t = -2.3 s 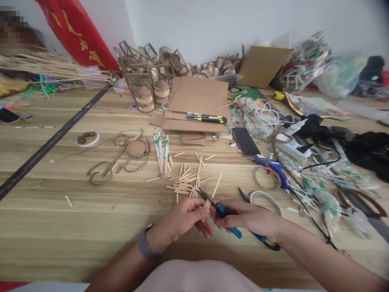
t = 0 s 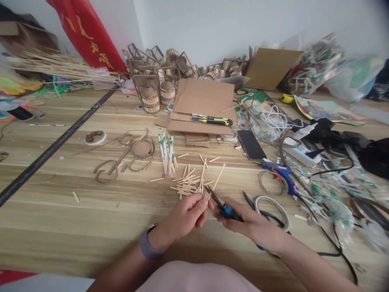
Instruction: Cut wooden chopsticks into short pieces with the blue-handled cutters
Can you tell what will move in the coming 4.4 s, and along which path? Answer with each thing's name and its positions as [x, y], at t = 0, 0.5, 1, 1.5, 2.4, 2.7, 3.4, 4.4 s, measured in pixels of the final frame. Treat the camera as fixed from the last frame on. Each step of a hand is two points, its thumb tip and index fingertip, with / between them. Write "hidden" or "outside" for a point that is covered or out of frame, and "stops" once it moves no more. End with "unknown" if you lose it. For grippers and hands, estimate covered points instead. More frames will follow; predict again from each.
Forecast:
blue-handled cutters: [226, 209] [220, 194] [221, 190] [214, 202] [209, 198] [231, 202] [226, 212] [223, 212]
wooden chopstick with short pieces: [214, 187] [215, 196] [211, 198] [209, 200] [205, 196] [205, 195] [212, 201] [213, 203]
left hand: [209, 197]/[211, 210] [207, 205]/[208, 215] [208, 204]/[206, 216] [215, 199]/[212, 212] [210, 199]/[207, 209] [211, 196]/[209, 208] [217, 204]/[213, 217] [216, 205]/[215, 220]
right hand: [221, 221]/[219, 218] [214, 198]/[214, 194] [212, 196]/[215, 194] [211, 208]/[209, 204] [204, 209]/[204, 185] [220, 209]/[220, 207] [221, 221]/[220, 223] [220, 226]/[221, 222]

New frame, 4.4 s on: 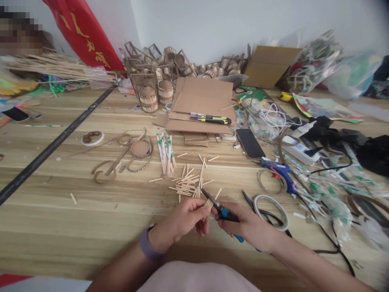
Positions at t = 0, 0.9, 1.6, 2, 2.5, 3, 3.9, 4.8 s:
blue-handled cutters: [222, 212] [221, 212] [222, 197] [215, 197] [215, 207] [213, 201] [231, 184] [231, 184]
black smartphone: [250, 144] [250, 144] [250, 144] [250, 144] [250, 144] [250, 144] [251, 142] [283, 135]
wooden chopstick with short pieces: [212, 203] [211, 202] [212, 205] [207, 202] [206, 210] [203, 207] hidden hidden
left hand: [215, 205]/[214, 219] [212, 203]/[211, 217] [212, 205]/[211, 219] [202, 204]/[201, 213] [215, 202]/[213, 212] [212, 197]/[212, 205] [191, 189]/[192, 193] [199, 193]/[200, 203]
right hand: [220, 226]/[220, 222] [218, 226]/[216, 220] [220, 202]/[216, 194] [216, 201]/[213, 200] [214, 210]/[215, 214] [204, 213]/[204, 196] [243, 154]/[249, 155] [300, 135]/[271, 129]

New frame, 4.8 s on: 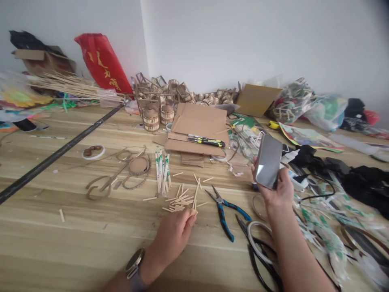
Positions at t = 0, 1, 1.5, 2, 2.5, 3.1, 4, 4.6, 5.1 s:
blue-handled cutters: [224, 208] [224, 208] [224, 208] [224, 208] [224, 208] [224, 208] [224, 208] [220, 196] [200, 182]
black smartphone: [268, 162] [256, 159] [244, 160] [244, 164] stops
white tape roll: [264, 242] [264, 242] [264, 242] [264, 242] [264, 242] [264, 240] [272, 216] [266, 216] [266, 216]
left hand: [192, 215]/[192, 226] [194, 218]/[194, 229] [193, 218]/[194, 229] [192, 216]/[194, 223] [182, 204]/[183, 205] [177, 199]/[180, 189] [190, 216]/[192, 221] [193, 218]/[189, 225] [208, 247]/[202, 247]
right hand: [284, 163]/[259, 155] [265, 154]/[253, 150] [255, 152]/[242, 153] [247, 152]/[239, 155] [253, 158]/[250, 159] [255, 251]/[253, 234] [244, 220]/[243, 208] [220, 205]/[219, 201] [197, 188]/[201, 186]

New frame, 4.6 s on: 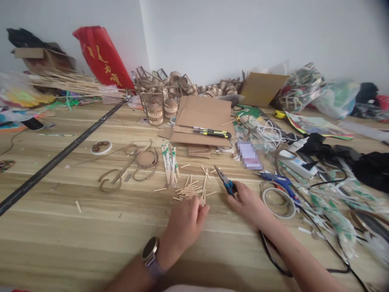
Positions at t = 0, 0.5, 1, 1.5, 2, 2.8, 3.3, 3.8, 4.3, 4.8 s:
blue-handled cutters: [228, 185] [207, 173] [209, 167] [238, 163] [229, 171] [209, 205] [209, 216] [214, 210] [226, 219] [222, 222]
long wooden chopstick: [204, 187] [204, 187] [202, 188] [224, 185] [219, 191] [189, 177] [191, 173] [174, 163] [212, 181] [218, 193]
left hand: [204, 206]/[200, 212] [220, 232]/[213, 232] [219, 231]/[214, 234] [202, 199]/[203, 216] [219, 213]/[221, 228] [204, 198]/[204, 207] [205, 198]/[206, 209] [189, 185]/[191, 197] [212, 210]/[212, 217] [218, 219]/[214, 232]
right hand: [229, 193]/[227, 189] [204, 178]/[208, 176] [205, 172]/[207, 169] [228, 162]/[233, 164] [220, 171]/[222, 171] [203, 209]/[204, 203] [208, 213]/[200, 218] [224, 233]/[207, 215] [238, 244]/[216, 225] [237, 248]/[218, 236]

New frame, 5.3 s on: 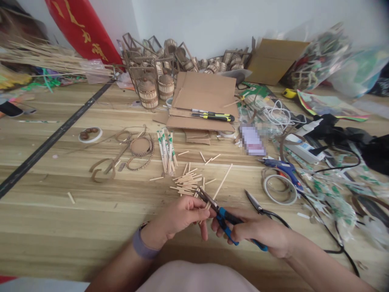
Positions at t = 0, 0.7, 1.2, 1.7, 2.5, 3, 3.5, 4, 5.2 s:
blue-handled cutters: [221, 214] [221, 214] [221, 214] [221, 215] [220, 213] [237, 198] [211, 190] [207, 191] [213, 193]
long wooden chopstick: [220, 187] [221, 186] [221, 187] [223, 187] [220, 187] [210, 165] [222, 184] [225, 186] [202, 178]
left hand: [218, 212]/[214, 222] [218, 212]/[215, 224] [217, 211]/[215, 225] [217, 210]/[212, 218] [213, 204]/[211, 217] [197, 188]/[200, 198] [198, 197]/[201, 201] [197, 198]/[201, 205] [206, 189]/[205, 199]
right hand: [235, 240]/[213, 225] [234, 241]/[217, 228] [233, 241]/[220, 232] [231, 240]/[220, 231] [228, 236]/[216, 226] [228, 202]/[226, 201] [210, 194]/[208, 193] [210, 195]/[208, 194] [202, 203]/[203, 185]

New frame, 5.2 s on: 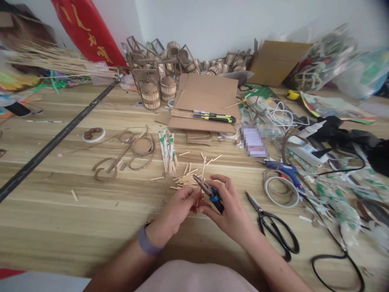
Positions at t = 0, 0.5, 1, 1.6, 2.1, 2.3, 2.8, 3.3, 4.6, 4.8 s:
blue-handled cutters: [213, 194] [206, 197] [230, 211] [220, 209] [219, 208] [219, 209] [219, 209] [219, 212] [218, 208] [233, 200]
long wooden chopstick: [202, 178] [201, 177] [211, 184] [215, 190] [215, 191] [215, 191] [215, 191] [214, 193] [215, 188] [203, 175]
left hand: [206, 190]/[205, 199] [205, 191]/[207, 199] [209, 195]/[209, 207] [211, 200]/[211, 215] [213, 200]/[211, 215] [213, 199]/[210, 215] [214, 202]/[209, 216] [212, 199]/[212, 216] [208, 196]/[209, 211] [198, 186]/[201, 199]
right hand: [202, 203]/[203, 186] [199, 205]/[200, 187] [225, 217]/[225, 223] [215, 221]/[211, 219] [216, 224]/[210, 218] [215, 224]/[212, 220] [212, 222]/[212, 223] [215, 224]/[212, 221] [211, 219]/[210, 216] [222, 204]/[224, 206]

